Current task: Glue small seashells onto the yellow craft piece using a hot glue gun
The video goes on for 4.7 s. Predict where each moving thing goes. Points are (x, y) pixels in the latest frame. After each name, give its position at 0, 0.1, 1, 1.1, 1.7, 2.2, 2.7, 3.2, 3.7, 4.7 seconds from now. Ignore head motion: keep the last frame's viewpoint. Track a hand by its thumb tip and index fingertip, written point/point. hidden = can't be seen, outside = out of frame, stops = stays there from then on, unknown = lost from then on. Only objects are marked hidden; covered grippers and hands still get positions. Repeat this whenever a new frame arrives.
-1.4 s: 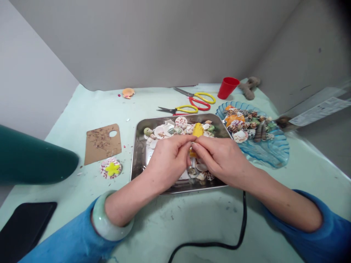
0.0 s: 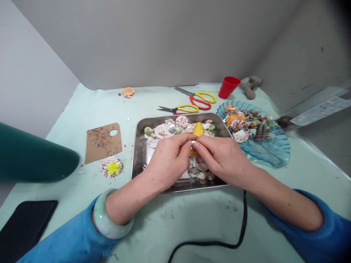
left hand: (190, 143)/(201, 139) (190, 143)/(200, 141) (191, 144)/(200, 140) (191, 144)/(201, 140) (192, 141)/(198, 139) (191, 142)/(196, 137) (193, 144)/(196, 133) (196, 149)/(199, 140) stops

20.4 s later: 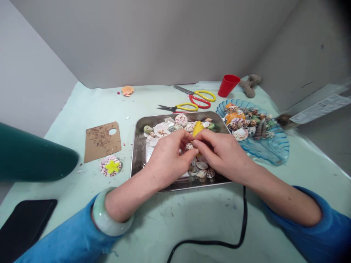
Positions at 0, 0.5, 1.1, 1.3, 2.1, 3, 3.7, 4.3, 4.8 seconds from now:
left hand: (195, 150)/(195, 144) (195, 150)/(195, 144) (195, 150)/(195, 144) (195, 148)/(196, 143) (191, 141)/(192, 141) (194, 146)/(195, 136) (192, 147)/(196, 144) (192, 148)/(196, 145) (194, 144)/(194, 145)
right hand: (196, 143)/(197, 148) (196, 143)/(197, 148) (195, 143)/(196, 148) (196, 142)/(197, 148) (196, 142)/(196, 147) (198, 139)/(201, 147) (198, 140)/(202, 150) (197, 141)/(203, 151) (198, 139)/(206, 150)

